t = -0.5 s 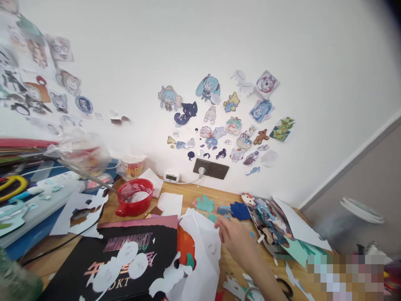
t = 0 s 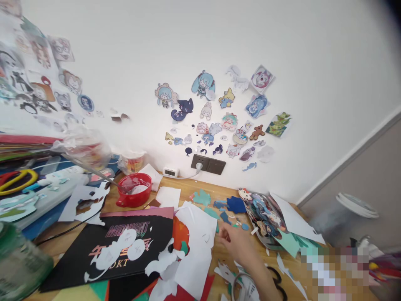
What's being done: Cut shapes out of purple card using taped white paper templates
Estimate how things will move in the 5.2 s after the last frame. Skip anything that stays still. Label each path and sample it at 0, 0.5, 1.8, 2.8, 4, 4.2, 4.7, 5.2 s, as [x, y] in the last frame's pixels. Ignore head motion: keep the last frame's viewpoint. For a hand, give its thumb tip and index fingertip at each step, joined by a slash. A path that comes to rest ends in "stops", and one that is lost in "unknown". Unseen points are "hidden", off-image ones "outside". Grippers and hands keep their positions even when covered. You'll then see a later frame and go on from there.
white paper template sheet with line drawings: [197, 244] [196, 241] [250, 258] [230, 268] [222, 252] [224, 250] [228, 226] [184, 243]
right hand: [224, 239]/[220, 238] [222, 248]/[208, 235] [272, 234]/[269, 235] [245, 246]/[240, 231] [249, 223]/[246, 246] [251, 221]/[245, 241] [251, 225]/[256, 238] [267, 251]/[265, 252]

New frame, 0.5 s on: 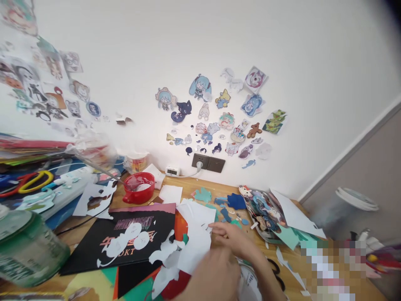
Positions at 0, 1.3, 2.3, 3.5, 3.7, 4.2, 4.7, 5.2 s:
white paper template sheet with line drawings: [197, 233] [241, 241] [224, 251] [218, 239] [219, 237] [223, 217] [184, 234] [211, 267]
right hand: [220, 240]/[207, 228] [261, 220]/[260, 222] [237, 232]/[234, 220] [242, 212]/[241, 234] [244, 211]/[239, 230] [244, 215]/[251, 227] [262, 240]/[261, 243] [232, 288]/[231, 264]

